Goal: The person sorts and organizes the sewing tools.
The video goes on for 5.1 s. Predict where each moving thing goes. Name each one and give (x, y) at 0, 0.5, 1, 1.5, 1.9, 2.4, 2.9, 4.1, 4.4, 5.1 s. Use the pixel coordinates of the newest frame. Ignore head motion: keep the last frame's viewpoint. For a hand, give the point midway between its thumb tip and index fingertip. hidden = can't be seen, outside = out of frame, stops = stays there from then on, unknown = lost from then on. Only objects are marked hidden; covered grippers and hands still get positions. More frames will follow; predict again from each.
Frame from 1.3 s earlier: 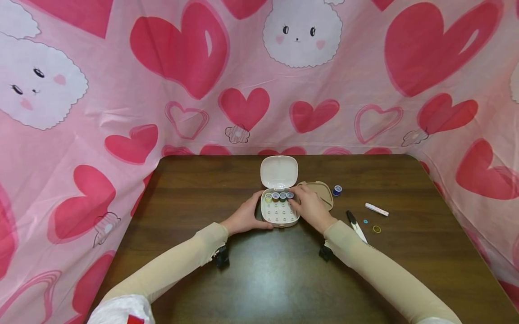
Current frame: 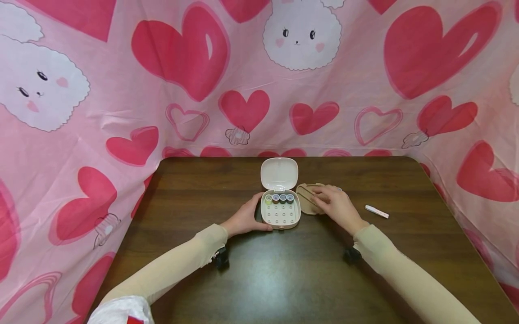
blue thread spool: (337, 192) (337, 192) (337, 192) (337, 192) (338, 192) (339, 191) (339, 192) (328, 194) (324, 194) (311, 194)
right hand: (313, 196) (333, 194) (342, 190) (339, 191) (338, 192) (339, 190) (339, 194) (331, 195) (326, 196) (312, 196)

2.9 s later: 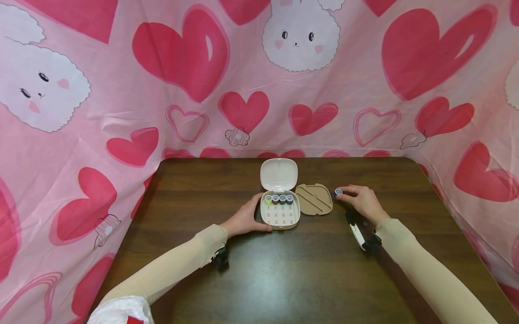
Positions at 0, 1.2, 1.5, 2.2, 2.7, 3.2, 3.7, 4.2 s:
blue thread spool: (338, 193) (328, 195) (323, 194) (310, 194) (302, 194) (292, 199) (285, 202) (280, 203)
right hand: (339, 194) (330, 195) (325, 196) (312, 197) (302, 198) (292, 200) (285, 204) (280, 205)

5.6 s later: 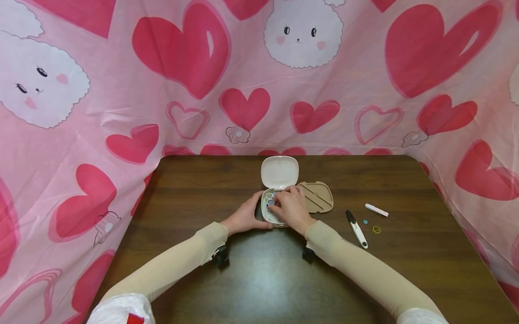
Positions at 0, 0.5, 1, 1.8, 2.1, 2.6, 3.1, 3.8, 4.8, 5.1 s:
right hand: (272, 209) (271, 207) (271, 207) (272, 206) (271, 200) (269, 203) (270, 200) (291, 197) (315, 197) (316, 198)

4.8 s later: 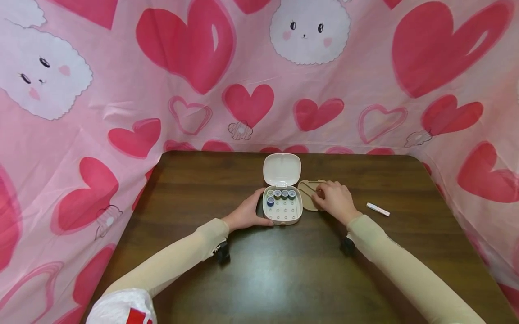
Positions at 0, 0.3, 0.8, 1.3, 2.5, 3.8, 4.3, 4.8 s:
tan divider tray: (314, 195) (314, 195) (314, 195) (316, 195) (322, 193) (302, 199) (292, 201) (285, 202)
right hand: (317, 195) (318, 197) (318, 198) (319, 198) (326, 195) (305, 199) (294, 202) (289, 204)

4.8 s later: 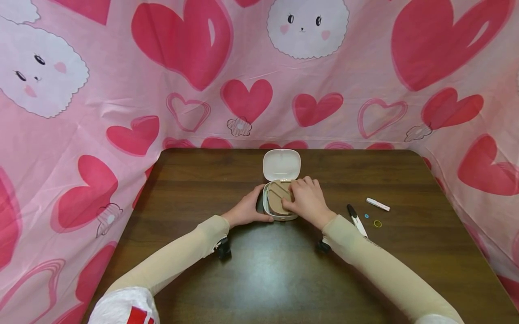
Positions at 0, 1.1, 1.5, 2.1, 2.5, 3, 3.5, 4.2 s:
right hand: (289, 200) (284, 200) (284, 200) (284, 201) (284, 201) (284, 201) (288, 195) (311, 196)

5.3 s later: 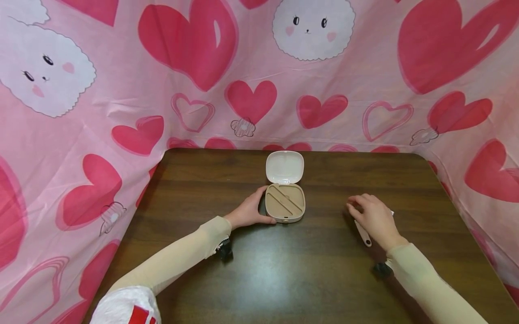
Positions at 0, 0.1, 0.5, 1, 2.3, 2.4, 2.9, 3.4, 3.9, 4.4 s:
right hand: (350, 206) (351, 207) (356, 211) (369, 217) (375, 223) (375, 222) stops

